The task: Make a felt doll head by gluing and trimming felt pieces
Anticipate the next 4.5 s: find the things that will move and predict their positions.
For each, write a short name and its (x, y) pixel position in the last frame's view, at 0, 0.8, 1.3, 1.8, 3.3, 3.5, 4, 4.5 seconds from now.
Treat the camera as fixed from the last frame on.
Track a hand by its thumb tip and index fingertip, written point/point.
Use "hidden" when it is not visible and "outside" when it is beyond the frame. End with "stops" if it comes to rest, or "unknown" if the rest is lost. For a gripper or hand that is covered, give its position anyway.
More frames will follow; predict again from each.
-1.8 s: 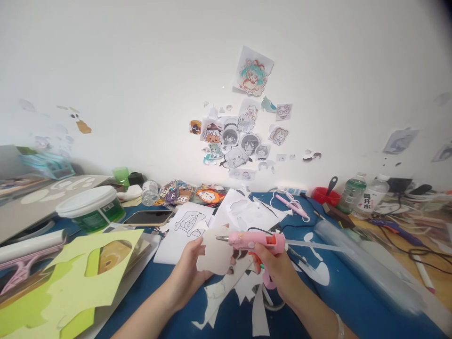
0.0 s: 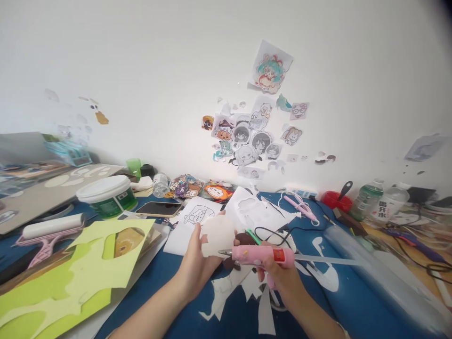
pink hot glue gun: (264, 256) (259, 261) (250, 283) (269, 255) (263, 261) (264, 258) (270, 243) (272, 238)
cream felt face piece: (218, 236) (220, 238) (213, 235) (224, 244) (225, 251) (225, 249) stops
left hand: (203, 221)/(221, 213) (206, 224)/(226, 217) (203, 222)/(222, 217) (217, 228)/(228, 229) (219, 235)/(227, 234) (211, 231)/(216, 231) (213, 226)/(213, 235) (210, 222)/(206, 236)
right hand: (259, 255)/(258, 266) (249, 261)/(264, 273) (241, 287)/(261, 282) (259, 253)/(267, 260) (253, 261)/(263, 264) (253, 258)/(263, 261) (263, 240)/(273, 255) (266, 235)/(271, 250)

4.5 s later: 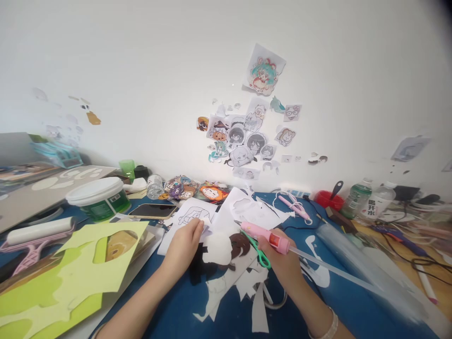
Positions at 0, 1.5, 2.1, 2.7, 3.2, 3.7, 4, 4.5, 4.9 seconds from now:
pink hot glue gun: (266, 237) (259, 230) (257, 233) (262, 235) (263, 238) (275, 227) stops
cream felt face piece: (218, 249) (218, 249) (220, 251) (231, 250) (235, 258) (247, 244) stops
left hand: (205, 223)/(201, 238) (201, 224)/(204, 225) (216, 239)/(219, 243) (225, 238)/(227, 240) (209, 227)/(210, 231) (197, 219)/(195, 231) (203, 222)/(200, 227) (203, 224)/(204, 222) (204, 228)/(204, 226)
right hand: (260, 235)/(265, 249) (251, 242)/(249, 238) (250, 242)/(248, 242) (244, 245)/(244, 240) (250, 250)/(247, 239) (259, 239)/(259, 229) stops

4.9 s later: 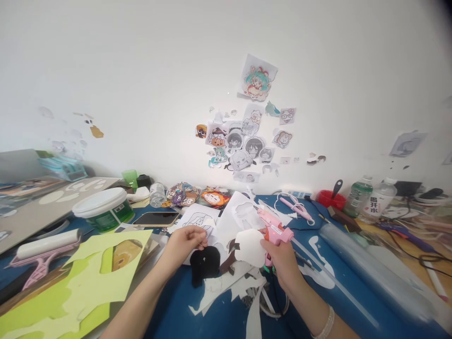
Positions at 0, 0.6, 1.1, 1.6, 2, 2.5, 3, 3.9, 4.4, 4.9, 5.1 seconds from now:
left hand: (207, 234)/(207, 232) (206, 234)/(203, 241) (204, 254)/(203, 257) (208, 233)/(202, 242) (203, 225)/(198, 236) (198, 230)/(198, 224) (198, 222)/(197, 229) (199, 224)/(199, 226) (199, 229)/(197, 222) (200, 229)/(197, 223) (203, 231)/(199, 226)

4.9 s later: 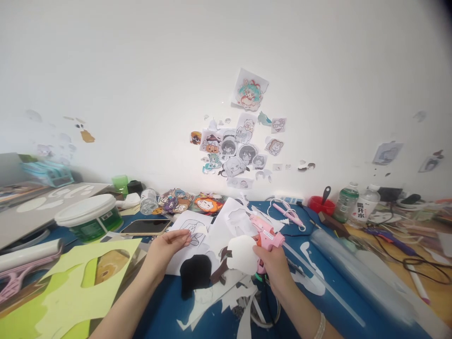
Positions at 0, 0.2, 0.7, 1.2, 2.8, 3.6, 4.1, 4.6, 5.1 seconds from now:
pink hot glue gun: (267, 234) (267, 234) (265, 234) (266, 235) (266, 234) (255, 242) (244, 253) (251, 254) (248, 259)
cream felt face piece: (242, 254) (242, 255) (242, 255) (241, 256) (242, 256) (234, 272) (232, 295) (216, 256) (215, 259)
left hand: (192, 237)/(189, 231) (195, 239)/(191, 235) (196, 240)/(189, 242) (196, 240)/(190, 239) unknown
right hand: (255, 247)/(254, 241) (256, 247)/(254, 240) (254, 248)/(253, 239) (255, 248)/(253, 240) (254, 248)/(253, 241) (246, 259)/(243, 249) (239, 265)/(236, 259) (246, 257)/(245, 265) (240, 261)/(241, 264)

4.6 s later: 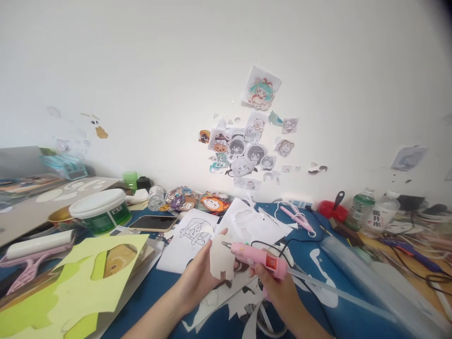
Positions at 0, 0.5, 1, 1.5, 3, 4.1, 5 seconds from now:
pink hot glue gun: (260, 259) (256, 264) (251, 268) (253, 267) (250, 271) (257, 262) (259, 259)
cream felt face piece: (222, 257) (222, 261) (222, 259) (222, 260) (217, 259) (218, 259) (210, 249)
left hand: (215, 239)/(223, 231) (211, 241)/(223, 233) (210, 240)/(222, 232) (210, 240)/(226, 234) (211, 239)/(225, 234) (209, 236)/(227, 235) (198, 232)/(212, 227)
right hand: (255, 261)/(254, 270) (248, 265)/(249, 268) (242, 272)/(245, 270) (244, 270)/(247, 275) (243, 271)/(249, 277) (249, 260)/(257, 271) (251, 259)/(257, 269)

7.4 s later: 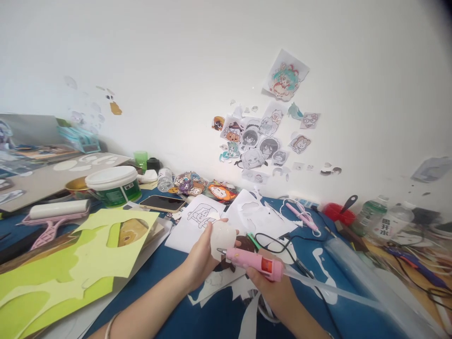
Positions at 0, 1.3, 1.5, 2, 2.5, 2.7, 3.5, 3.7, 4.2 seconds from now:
pink hot glue gun: (256, 263) (258, 261) (263, 257) (255, 263) (253, 264) (250, 270) (259, 257) (267, 252) (271, 248)
cream felt face piece: (223, 239) (230, 255) (229, 254) (221, 239) (224, 243) (223, 244) (226, 249) stops
left hand: (214, 220)/(227, 218) (217, 225)/(238, 229) (219, 226)/(237, 230) (210, 218)/(225, 218) (213, 222)/(226, 221) (214, 223)/(226, 222) (222, 233)/(237, 247) unknown
right hand: (246, 265)/(248, 268) (248, 262)/(254, 272) (253, 259)/(252, 263) (245, 268)/(248, 270) (244, 265)/(255, 276) (244, 267)/(258, 279) (251, 256)/(263, 271) (264, 248)/(274, 263) (286, 251)/(273, 239)

